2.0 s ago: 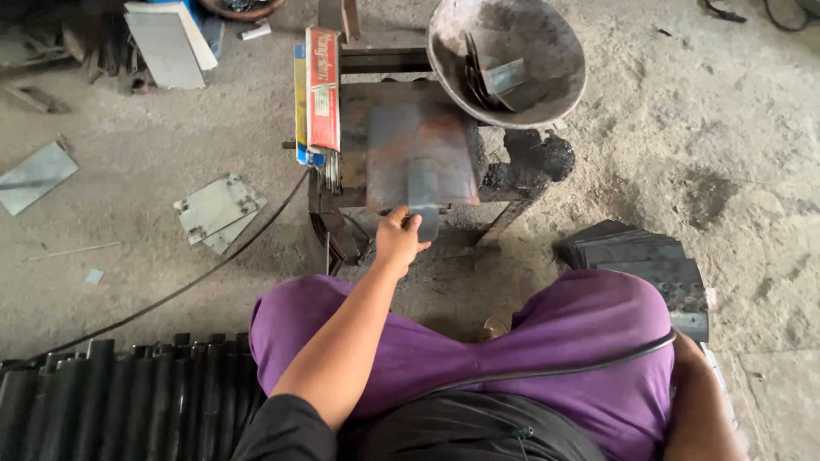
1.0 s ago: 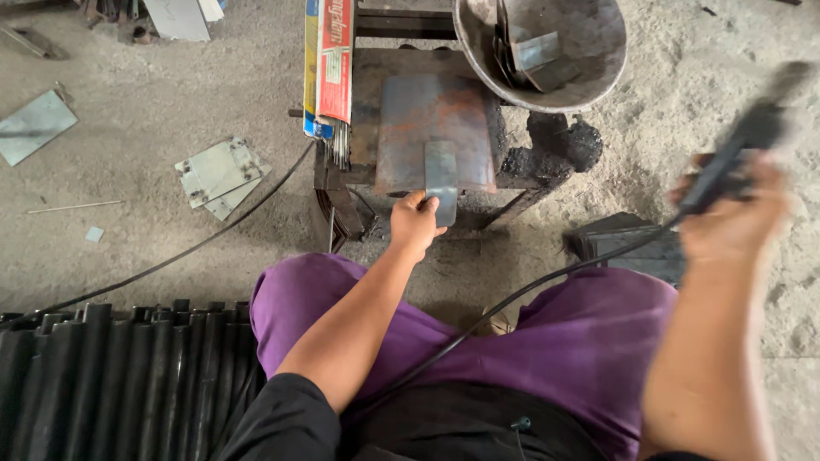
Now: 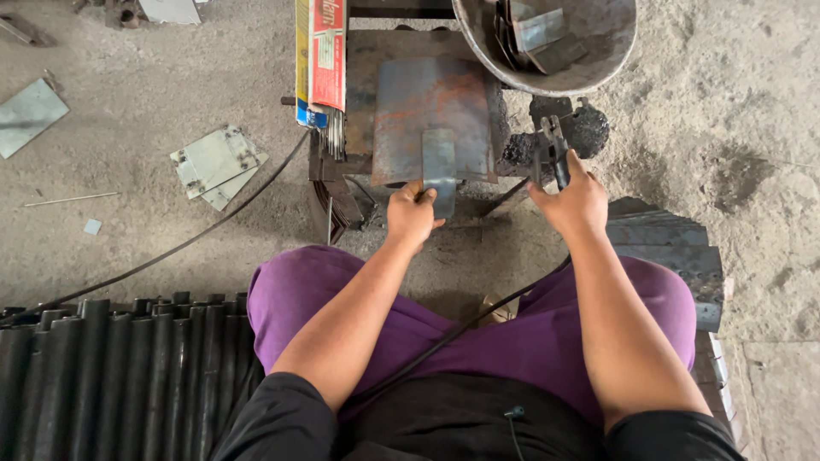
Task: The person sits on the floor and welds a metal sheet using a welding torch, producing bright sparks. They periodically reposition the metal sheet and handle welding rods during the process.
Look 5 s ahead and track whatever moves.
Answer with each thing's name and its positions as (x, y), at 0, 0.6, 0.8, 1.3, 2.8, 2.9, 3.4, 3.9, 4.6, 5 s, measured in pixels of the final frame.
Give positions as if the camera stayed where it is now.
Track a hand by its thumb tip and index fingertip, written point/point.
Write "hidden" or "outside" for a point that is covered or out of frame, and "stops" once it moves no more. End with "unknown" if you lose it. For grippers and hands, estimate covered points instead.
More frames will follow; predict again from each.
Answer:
black welding electrode holder with cable: (555, 154) (616, 167) (618, 174) (546, 176) (529, 183) (528, 183) (528, 182) (516, 185) (521, 179) (523, 176)
right hand: (531, 188)/(574, 151) (644, 157)/(615, 158) (650, 163)/(622, 162) (520, 217)/(556, 174) (499, 229)/(544, 178) (500, 229)/(544, 178) (498, 229)/(544, 179) (492, 231)/(530, 178) (504, 216)/(536, 178) (501, 215)/(534, 174)

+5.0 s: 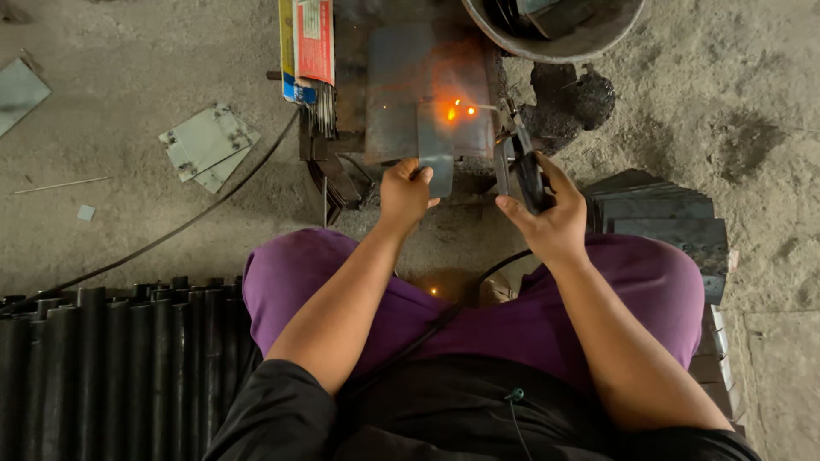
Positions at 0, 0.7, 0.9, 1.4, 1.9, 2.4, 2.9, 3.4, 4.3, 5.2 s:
small bent metal strip: (434, 150) (435, 152) (435, 152) (437, 151) (438, 151) (437, 150) (437, 149) (436, 148) (458, 142) (461, 141)
black welding electrode holder with cable: (521, 156) (512, 156) (509, 155) (508, 152) (509, 155) (512, 155) (528, 149) (545, 141) (414, 212) (411, 203)
left hand: (428, 168)/(429, 159) (434, 173)/(427, 168) (429, 171)/(435, 169) (426, 179)/(432, 165) (431, 175)/(426, 165) (432, 168)/(429, 178) (431, 174)/(425, 167) (434, 166)/(436, 169) (457, 185)/(455, 195) (454, 183)/(457, 189)
right hand: (499, 198)/(533, 154) (488, 199)/(520, 153) (490, 195)/(518, 152) (497, 191)/(523, 151) (493, 194)/(524, 150) (495, 195)/(515, 156) (502, 196)/(527, 151) (538, 174)/(554, 135) (427, 261)/(406, 223) (422, 249)/(403, 214)

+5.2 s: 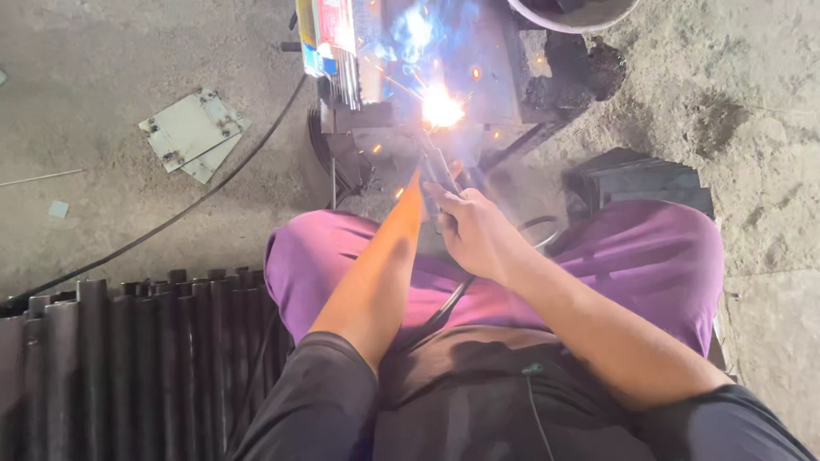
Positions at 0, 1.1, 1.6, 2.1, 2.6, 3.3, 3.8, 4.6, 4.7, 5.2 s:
small bent metal strip: (464, 122) hidden hidden hidden (461, 120) (463, 127) (451, 115) (434, 127) stops
black welding electrode holder with cable: (436, 173) (430, 176) (427, 175) (429, 173) (428, 173) (434, 170) (483, 166) (524, 166) stops
left hand: (457, 164)/(458, 170) (441, 158)/(456, 162) (438, 158)/(454, 163) (444, 160)/(453, 163) (434, 157)/(448, 161) (431, 160)/(453, 167) (456, 176)/(450, 181) (449, 173)/(420, 186) (448, 174)/(419, 188) (446, 170)/(416, 182)
right hand: (446, 219)/(427, 184) (440, 220)/(432, 208) (442, 216)/(435, 208) (440, 215)/(429, 211) (440, 219)/(424, 184) (441, 213)/(425, 182) (491, 193)/(502, 154) (524, 191)/(530, 170) stops

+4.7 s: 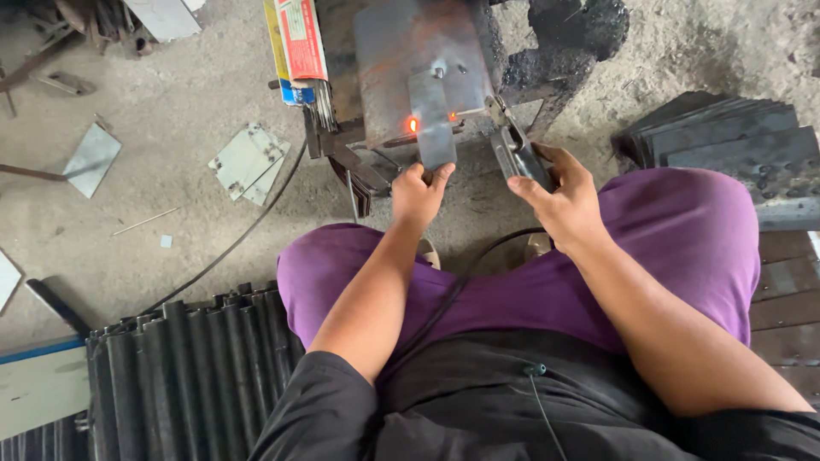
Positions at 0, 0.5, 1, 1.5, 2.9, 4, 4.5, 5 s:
small bent metal strip: (432, 120) (433, 121) (429, 121) (431, 113) hidden hidden (417, 143) (417, 143)
black welding electrode holder with cable: (516, 149) (514, 144) (510, 143) (511, 138) (504, 151) (501, 150) (526, 128) (387, 180)
left hand: (452, 168)/(429, 186) (450, 164)/(426, 179) (447, 160)/(424, 178) (448, 162)/(426, 184) (444, 171)/(429, 167) (473, 210)/(453, 214) (493, 224)/(478, 221) (508, 240)/(508, 215)
right hand: (512, 179)/(529, 148) (515, 179)/(525, 147) (509, 176)/(516, 149) (511, 169)/(525, 138) (502, 184)/(517, 147) (498, 187)/(510, 150) (541, 156)/(521, 146) (407, 247)/(384, 221)

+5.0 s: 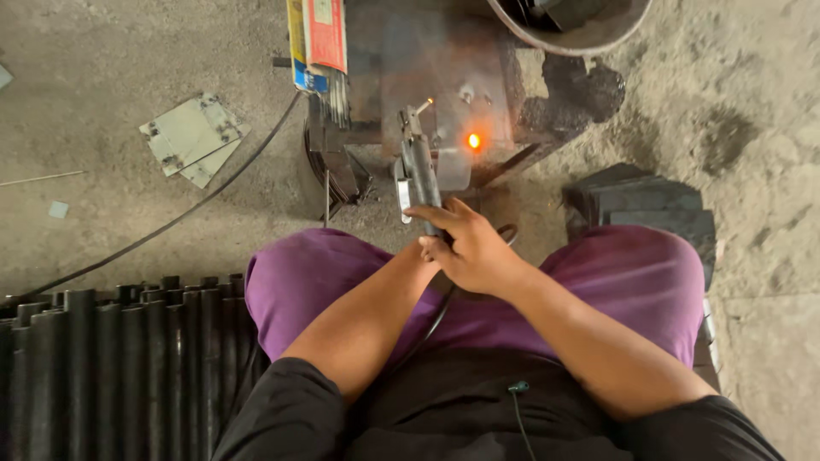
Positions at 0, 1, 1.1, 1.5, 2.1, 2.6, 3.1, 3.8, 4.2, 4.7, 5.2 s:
black welding electrode holder with cable: (420, 169) (416, 154) (416, 153) (417, 147) (419, 145) (423, 144) (422, 143) (423, 148) (423, 164) stops
left hand: (492, 249)/(492, 225) (486, 254)/(489, 224) (484, 255)/(489, 226) (500, 234)/(504, 209) (499, 237)/(506, 216) (489, 247)/(498, 227) (494, 246)/(502, 226) (492, 238)/(504, 222) (492, 228)/(500, 214) (486, 231)/(498, 222) (480, 247)/(488, 228)
right hand: (429, 241)/(410, 211) (420, 209)/(403, 175) (423, 209)/(407, 177) (425, 202)/(411, 173) (426, 202)/(413, 176) (429, 202)/(415, 176) (429, 201)/(420, 177) (431, 202)/(422, 182) (430, 225)/(421, 206) (436, 220)/(425, 202) (440, 221)/(426, 204)

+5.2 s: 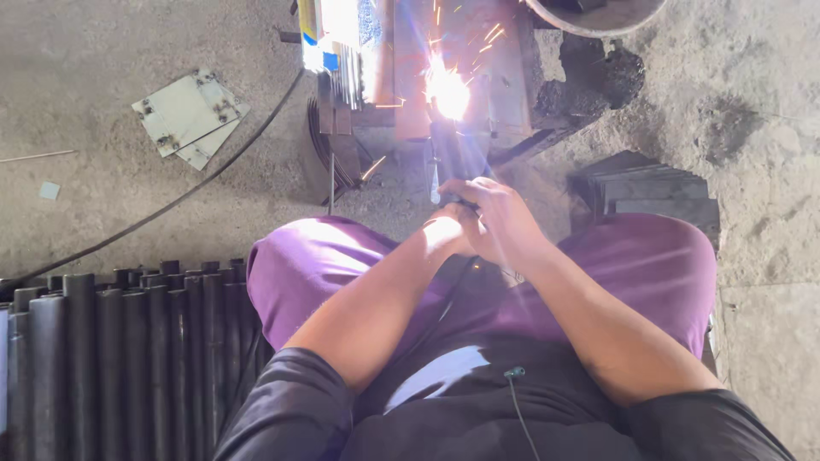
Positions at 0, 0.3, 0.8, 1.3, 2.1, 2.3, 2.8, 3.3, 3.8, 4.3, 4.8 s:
black welding electrode holder with cable: (447, 150) (446, 149) (445, 151) (447, 150) (450, 145) (446, 145) (560, 115) (523, 129) (514, 138) (515, 135) (516, 141)
left hand: (487, 237)/(495, 219) (484, 228)/(493, 214) (486, 238)/(491, 215) (484, 237)/(489, 216) (474, 225)/(479, 213) (473, 227)/(479, 214) (483, 245)/(464, 230) (479, 243)/(462, 231) (474, 243)/(459, 229) (472, 241)/(455, 230) (469, 238)/(450, 224)
right hand: (459, 210)/(444, 193) (459, 210)/(441, 194) (451, 208)/(443, 189) (454, 209)/(445, 192) (456, 198)/(448, 185) (457, 201)/(449, 194) (580, 154)/(572, 123) (544, 161)/(531, 139) (538, 163)/(524, 145) stops

